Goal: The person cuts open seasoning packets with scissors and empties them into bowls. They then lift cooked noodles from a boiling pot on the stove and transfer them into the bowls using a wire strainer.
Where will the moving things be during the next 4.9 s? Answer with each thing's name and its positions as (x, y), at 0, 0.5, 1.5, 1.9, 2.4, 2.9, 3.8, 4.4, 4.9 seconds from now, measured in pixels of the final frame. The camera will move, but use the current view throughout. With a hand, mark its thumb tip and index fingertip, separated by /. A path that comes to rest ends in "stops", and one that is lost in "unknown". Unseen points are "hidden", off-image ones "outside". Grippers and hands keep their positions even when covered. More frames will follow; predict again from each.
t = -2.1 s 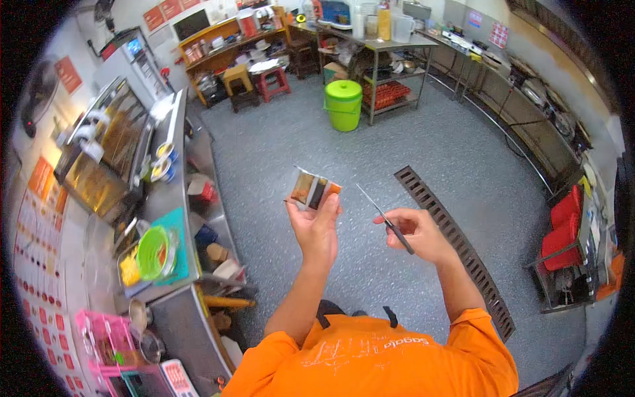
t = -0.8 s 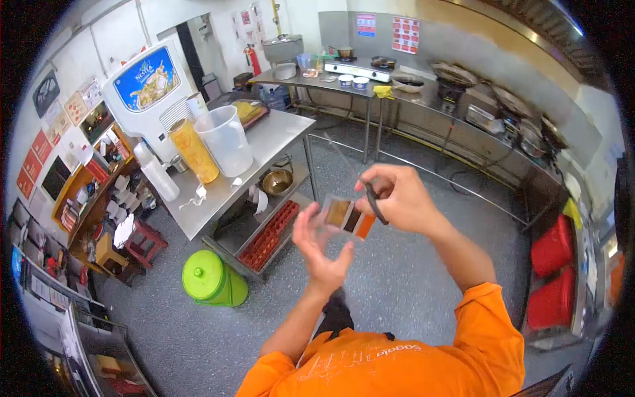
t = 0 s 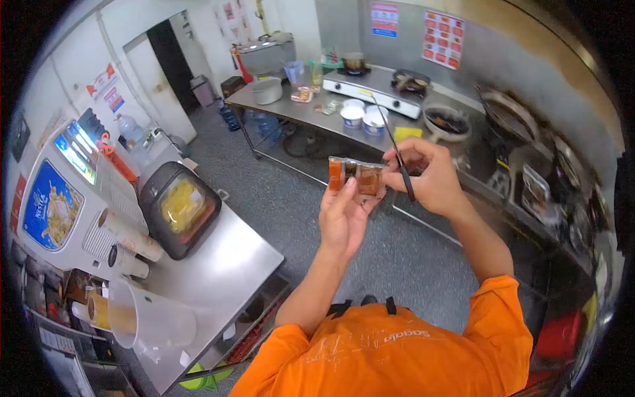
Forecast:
black-handled scissors: (399, 159) (357, 60) (358, 30) (345, 27) (336, 28) (333, 29) (356, 46) (387, 140) (381, 130)
clear three-part sauce packet: (356, 177) (317, 68) (343, 36) (339, 34) (334, 36) (333, 36) (338, 55) (346, 79) (349, 92)
left hand: (351, 181)/(352, 166) (307, 63)/(310, 62) (335, 31)/(338, 30) (329, 29)/(333, 28) (326, 31)/(329, 29) (325, 32)/(328, 30) (333, 49)/(336, 47) (343, 72)/(346, 72) (347, 87)/(350, 87)
right hand: (386, 179)/(389, 158) (356, 71)/(359, 61) (355, 36)/(361, 32) (340, 34)/(348, 29) (328, 35)/(339, 29) (325, 35)/(336, 31) (347, 51)/(359, 46) (386, 139)/(392, 139) (352, 79)/(355, 82)

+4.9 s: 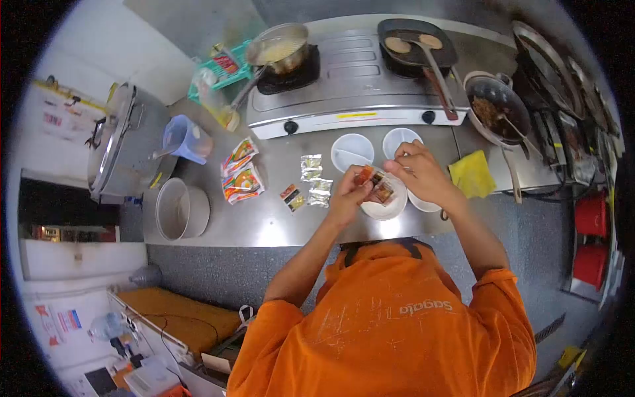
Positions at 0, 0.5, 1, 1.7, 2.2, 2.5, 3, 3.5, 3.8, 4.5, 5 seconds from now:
black-handled scissors: (443, 213) (443, 213) (443, 213) (443, 213) (443, 213) (443, 213) (443, 213) (443, 213) (443, 213) (452, 208) (457, 208)
clear three-part sauce packet: (375, 186) (369, 188) (374, 189) (381, 191) (372, 189) (355, 183) (238, 170) (243, 182) stops
clear three-part sauce packet: (293, 198) (293, 198) (293, 198) (293, 198) (293, 198) (293, 198) (293, 198) (293, 199) (286, 204) (308, 226) (346, 211)
left hand: (369, 181)/(370, 172) (365, 196)/(369, 175) (370, 204)/(374, 195) (385, 191)/(378, 191) (367, 190)/(368, 185) (353, 189)/(351, 184) (240, 179)/(231, 176) (290, 202)/(284, 197) (275, 206)/(277, 210) (295, 236)/(289, 242) (333, 212)/(333, 217)
right hand: (387, 169)/(392, 168) (375, 172)/(376, 170) (385, 183)/(386, 182) (388, 184)/(391, 186) (411, 164)/(407, 157) (446, 170)/(445, 161) (327, 188)/(326, 178) (299, 200)/(301, 185) (287, 209)/(292, 201) (451, 213)/(462, 209) (458, 216)/(463, 205)

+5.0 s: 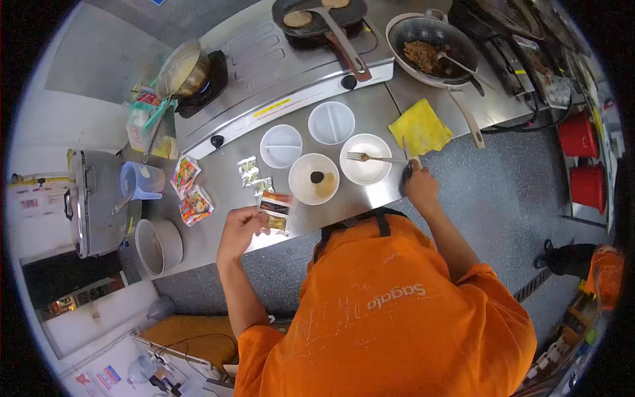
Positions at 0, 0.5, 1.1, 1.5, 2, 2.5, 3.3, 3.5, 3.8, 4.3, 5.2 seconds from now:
black-handled scissors: (408, 171) (442, 175) (396, 161) (396, 124) (454, 105) (455, 96) (457, 95) (462, 93) (466, 93) (465, 92) (433, 117)
clear three-part sauce packet: (275, 212) (305, 187) (353, 188) (352, 151) (345, 109) (350, 110) (365, 113) (375, 113) (390, 113) (414, 114) (341, 126)
left hand: (259, 219)/(261, 224) (303, 201)/(307, 191) (353, 177)/(347, 174) (340, 155)/(340, 145) (314, 114)/(320, 106) (313, 115)/(322, 108) (334, 119)/(338, 109) unknown
right hand: (410, 179)/(415, 165) (447, 193)/(441, 171) (381, 166)/(383, 141) (371, 145)/(372, 117) (456, 180)/(450, 117) (455, 168)/(454, 111) (465, 180)/(470, 114) (477, 182)/(471, 107) (476, 179)/(480, 112) (479, 184)/(474, 105) (433, 139)/(437, 112)

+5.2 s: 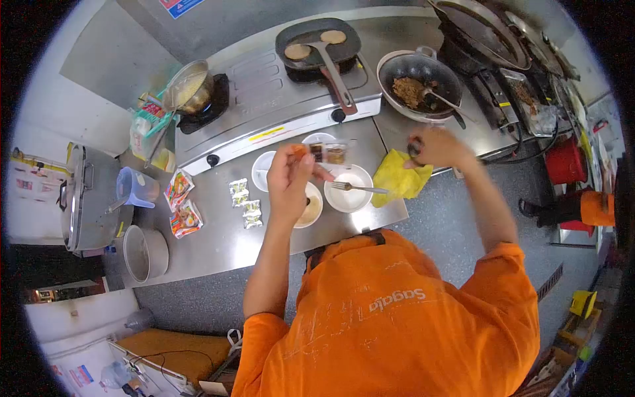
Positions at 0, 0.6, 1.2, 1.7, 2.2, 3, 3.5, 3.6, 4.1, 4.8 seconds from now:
black-handled scissors: (413, 149) (403, 154) (395, 159) stops
clear three-part sauce packet: (322, 153) (335, 172) (337, 184) (340, 193) (343, 191) (277, 187) (186, 216) stops
silver foil seasoning packet: (252, 213) (252, 213) (252, 213) (252, 213) (252, 213) (252, 213) (252, 213) (245, 229) (161, 263) (315, 266)
left hand: (310, 157)/(309, 150) (324, 175)/(324, 161) (326, 192)/(331, 177) (330, 199)/(330, 195) (336, 192)/(333, 195) (265, 196)/(268, 190) (218, 229)/(217, 226) (230, 227)/(230, 224) (182, 251)/(184, 256) (308, 267)/(308, 263)
right hand: (409, 169)/(415, 144) (344, 158)/(354, 152) (328, 171)/(329, 166) (344, 181)/(341, 177) (347, 182)/(345, 177) (373, 176)/(383, 175) (249, 214)/(247, 196) (239, 229)/(239, 212) (280, 200)/(282, 185) (394, 173)/(393, 160)

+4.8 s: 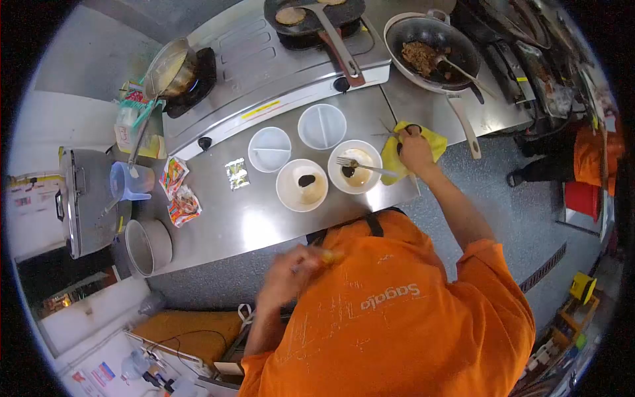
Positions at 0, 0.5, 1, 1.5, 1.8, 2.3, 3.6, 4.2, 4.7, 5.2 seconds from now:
black-handled scissors: (402, 135) (410, 128) (384, 134) (391, 157) (383, 160) (379, 157) (387, 156) (397, 144) (402, 137) (402, 137)
silver foil seasoning packet: (322, 258) (336, 193) (346, 138) (316, 126) (324, 131) (326, 136) (346, 158) (320, 178) (295, 190) (298, 169)
left hand: (314, 263)/(315, 259) (333, 204)/(332, 192) (355, 145)/(324, 128) (321, 138)/(279, 130) (335, 141)/(297, 134) (344, 148)/(303, 133) (357, 176)/(341, 148) (306, 176)/(313, 171) (295, 187)/(293, 183) (294, 184)/(287, 182)
right hand: (405, 148)/(404, 133) (412, 140)/(412, 121) (368, 144)/(373, 121) (379, 179)/(384, 158) (371, 178)/(376, 164) (372, 176)/(374, 161) (382, 174)/(381, 158) (363, 143)/(359, 141) (318, 147)/(312, 143) (307, 162)/(297, 162)

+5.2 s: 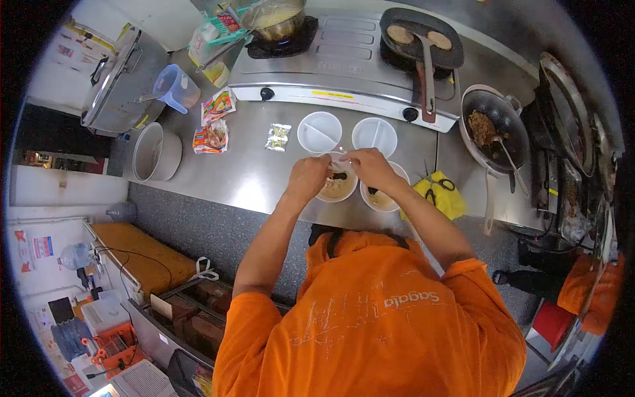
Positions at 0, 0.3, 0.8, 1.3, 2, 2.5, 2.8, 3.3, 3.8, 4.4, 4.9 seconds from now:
silver foil seasoning packet: (338, 162) (338, 167) (335, 167) (335, 166) (335, 168) (334, 166) (337, 170) (219, 139) (212, 146) stops
silver foil seasoning packet: (278, 137) (278, 137) (278, 137) (278, 137) (278, 137) (278, 137) (278, 137) (278, 137) (265, 145) (246, 159) (259, 176)
left hand: (330, 172)/(324, 166) (335, 170)/(331, 165) (331, 170)/(333, 162) (333, 168)/(330, 159) (325, 169)/(326, 159) (328, 169)/(326, 160) (325, 168)/(325, 161) (217, 139)/(220, 136) (208, 164)/(209, 166) (231, 156)/(233, 153) (243, 169)/(245, 169)
right hand: (352, 160)/(344, 155) (345, 171)/(345, 171) (344, 169)/(348, 168) (342, 169)/(344, 164) (343, 170)/(348, 170) (340, 169)/(347, 166) (340, 168)/(347, 165) (264, 140)/(263, 129) (266, 129)/(267, 114) (237, 161)/(246, 153) (302, 159)/(308, 128)

